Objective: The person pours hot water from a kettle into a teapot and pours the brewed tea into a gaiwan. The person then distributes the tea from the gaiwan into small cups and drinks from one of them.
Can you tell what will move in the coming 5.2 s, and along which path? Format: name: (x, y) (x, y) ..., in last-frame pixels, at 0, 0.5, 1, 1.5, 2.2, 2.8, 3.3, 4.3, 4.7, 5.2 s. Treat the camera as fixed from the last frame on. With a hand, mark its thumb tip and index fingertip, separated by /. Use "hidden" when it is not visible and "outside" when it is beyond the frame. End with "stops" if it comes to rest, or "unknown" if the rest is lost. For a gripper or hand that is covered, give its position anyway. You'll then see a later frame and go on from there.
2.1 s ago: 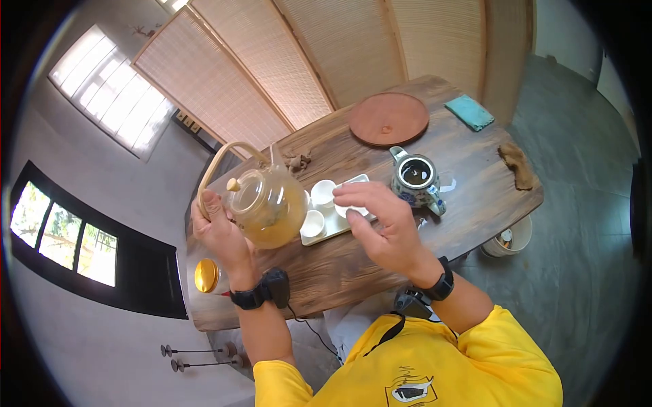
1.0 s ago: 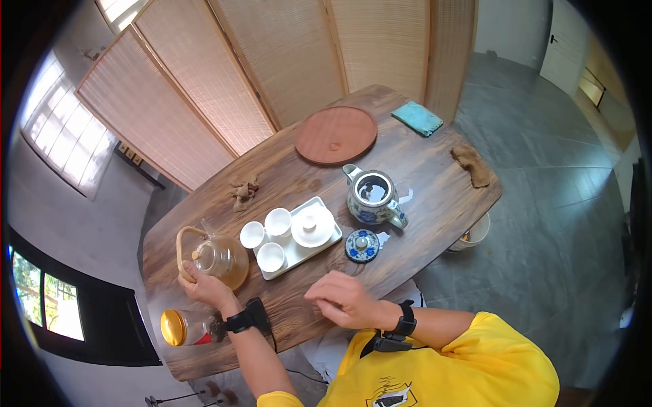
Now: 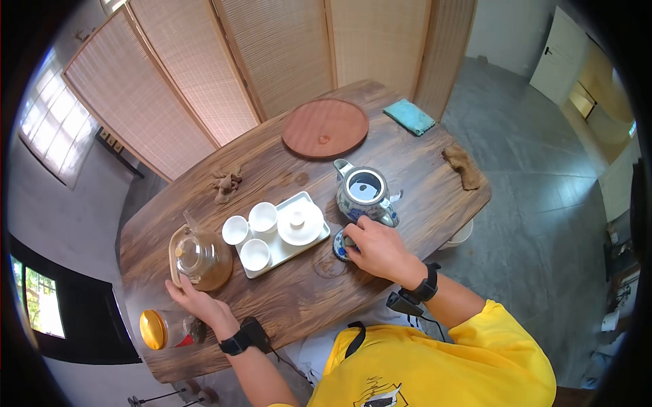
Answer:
blue and white teapot lid: (345, 245) (344, 248) (359, 181) (363, 169) (358, 183) (360, 181) (361, 174) (364, 184) stops
left hand: (178, 276)/(168, 277) (246, 313)/(233, 306) (276, 312)/(273, 308) (275, 311)/(272, 307) (274, 311)/(271, 306) (272, 311)/(269, 306) (271, 311)/(269, 305) (298, 260)/(291, 249) (305, 222)/(296, 207) (300, 219)/(289, 209)
right hand: (349, 247)/(353, 237) (349, 250)/(351, 238) (365, 181)/(368, 171) (365, 167)/(368, 163) (359, 181)/(364, 174) (362, 179)/(365, 170) (365, 172)/(367, 165) (371, 185)/(370, 170) (397, 208)/(401, 188) (396, 212)/(400, 194)

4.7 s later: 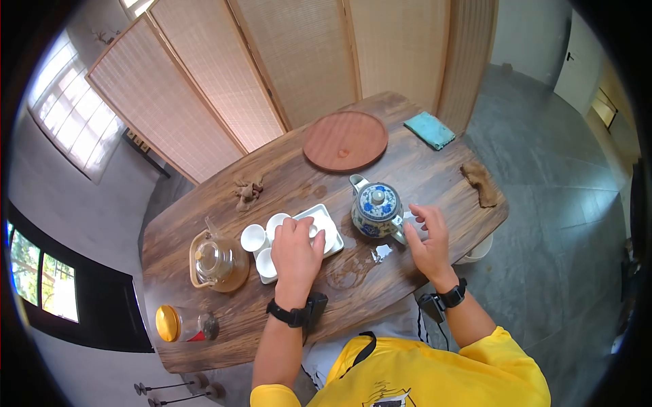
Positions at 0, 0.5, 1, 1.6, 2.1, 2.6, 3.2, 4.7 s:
blue and white teapot lid: (378, 200) (378, 200) (378, 200) (378, 200) (387, 198) (378, 208) (358, 216) (344, 214)
blue and white porcelain teapot: (376, 212) (376, 212) (375, 212) (377, 212) (385, 206) (377, 217) (362, 224) (352, 225)
white gaiwan lid: (317, 230) (305, 232) (353, 273) stops
left hand: (319, 235)/(310, 220) (312, 233)/(302, 223) (357, 279)/(352, 264) (361, 274)/(352, 255) (400, 237)/(399, 202) (393, 249)/(390, 216) (378, 260)/(366, 227) unknown
right hand: (408, 226)/(413, 207) (408, 230)/(412, 211) (394, 227)/(399, 208) (393, 224)/(397, 204) (407, 219)/(405, 200) (406, 223)/(398, 204) (391, 227)/(375, 210) (368, 221)/(352, 207)

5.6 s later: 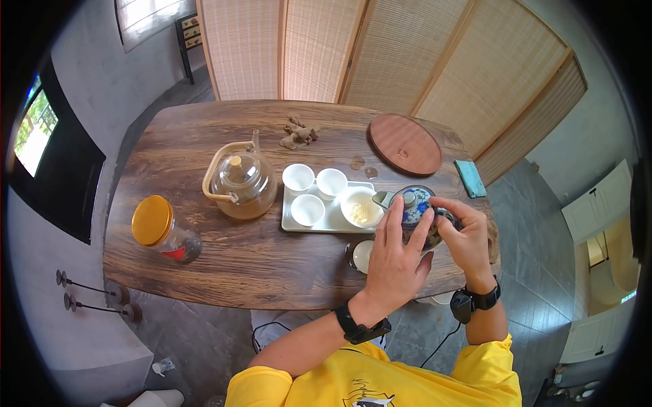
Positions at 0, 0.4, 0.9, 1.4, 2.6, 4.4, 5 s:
blue and white teapot lid: (414, 203) (414, 202) (414, 202) (414, 201) (413, 198) (410, 195) (405, 193)
right hand: (440, 218)/(432, 201) (441, 217)/(433, 200) (441, 216)/(434, 198) (442, 216)/(435, 197) (442, 214)/(435, 195) (440, 210)/(432, 191) (433, 207)/(425, 189)

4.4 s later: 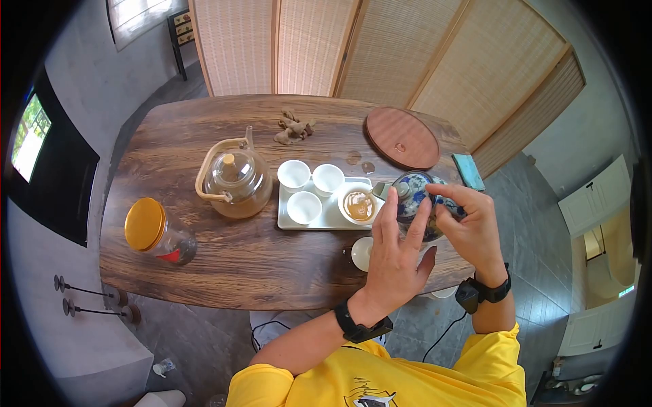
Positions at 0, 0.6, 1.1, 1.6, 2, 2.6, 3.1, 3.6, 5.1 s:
blue and white teapot lid: (410, 191) (404, 189) (403, 190) (408, 190) (422, 186) (434, 202) stops
right hand: (441, 207)/(432, 188) (434, 204)/(425, 185) (431, 204)/(423, 185) (436, 203)/(428, 185) (443, 205)/(438, 190) (441, 223)/(451, 207) (433, 230)/(440, 215) (433, 231)/(440, 215) (382, 265)/(394, 251)

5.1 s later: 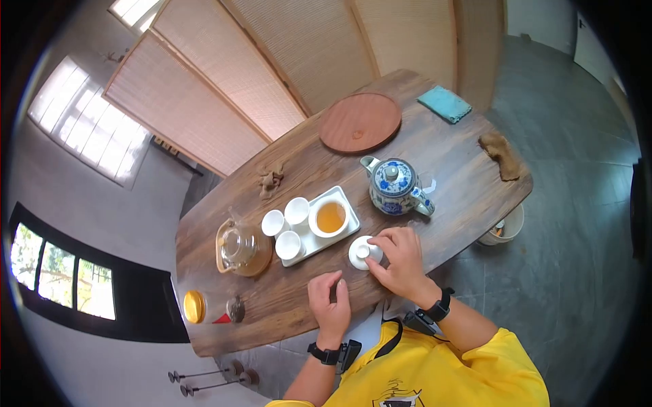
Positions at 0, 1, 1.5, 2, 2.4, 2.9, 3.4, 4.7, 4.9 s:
white gaiwan lid: (364, 252) (373, 251) (392, 244) (391, 244) (375, 240) (334, 216) stops
left hand: (343, 283)/(340, 274) (338, 288)/(336, 282) stops
right hand: (371, 260)/(371, 243) (364, 257)/(359, 246) (385, 242)/(386, 233) (384, 244)/(386, 235) (367, 242)/(367, 234) (322, 219)/(317, 211) stops

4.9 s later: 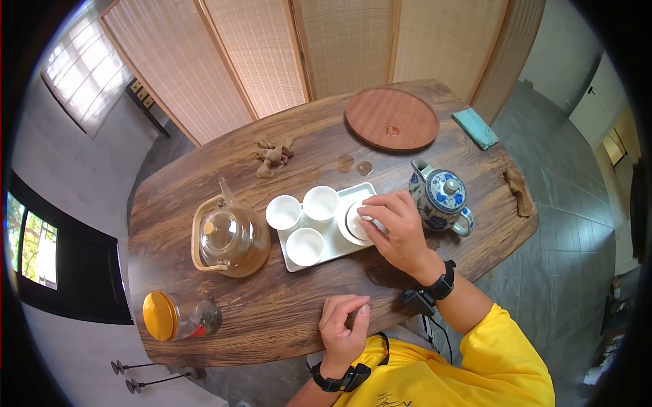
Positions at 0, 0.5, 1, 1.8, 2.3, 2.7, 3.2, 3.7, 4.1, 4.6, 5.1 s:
white gaiwan lid: (362, 221) (366, 220) (361, 220) (360, 221) (364, 220) (364, 220) (368, 218) (343, 197) (331, 191) (323, 191) (318, 190)
white gaiwan bowl: (358, 224) (358, 224) (358, 224) (358, 224) (361, 224) (362, 224) (364, 224) (336, 205) (324, 200) (316, 199) (309, 199)
right hand: (365, 223)/(364, 213) (364, 241)/(371, 207) (370, 227)/(370, 215) (369, 226)/(369, 217) (359, 246)/(365, 211) (361, 244)/(366, 213) (364, 243)/(371, 208) (347, 221)/(345, 184) (339, 216)/(332, 182) (334, 213)/(322, 182) (332, 212)/(314, 181)

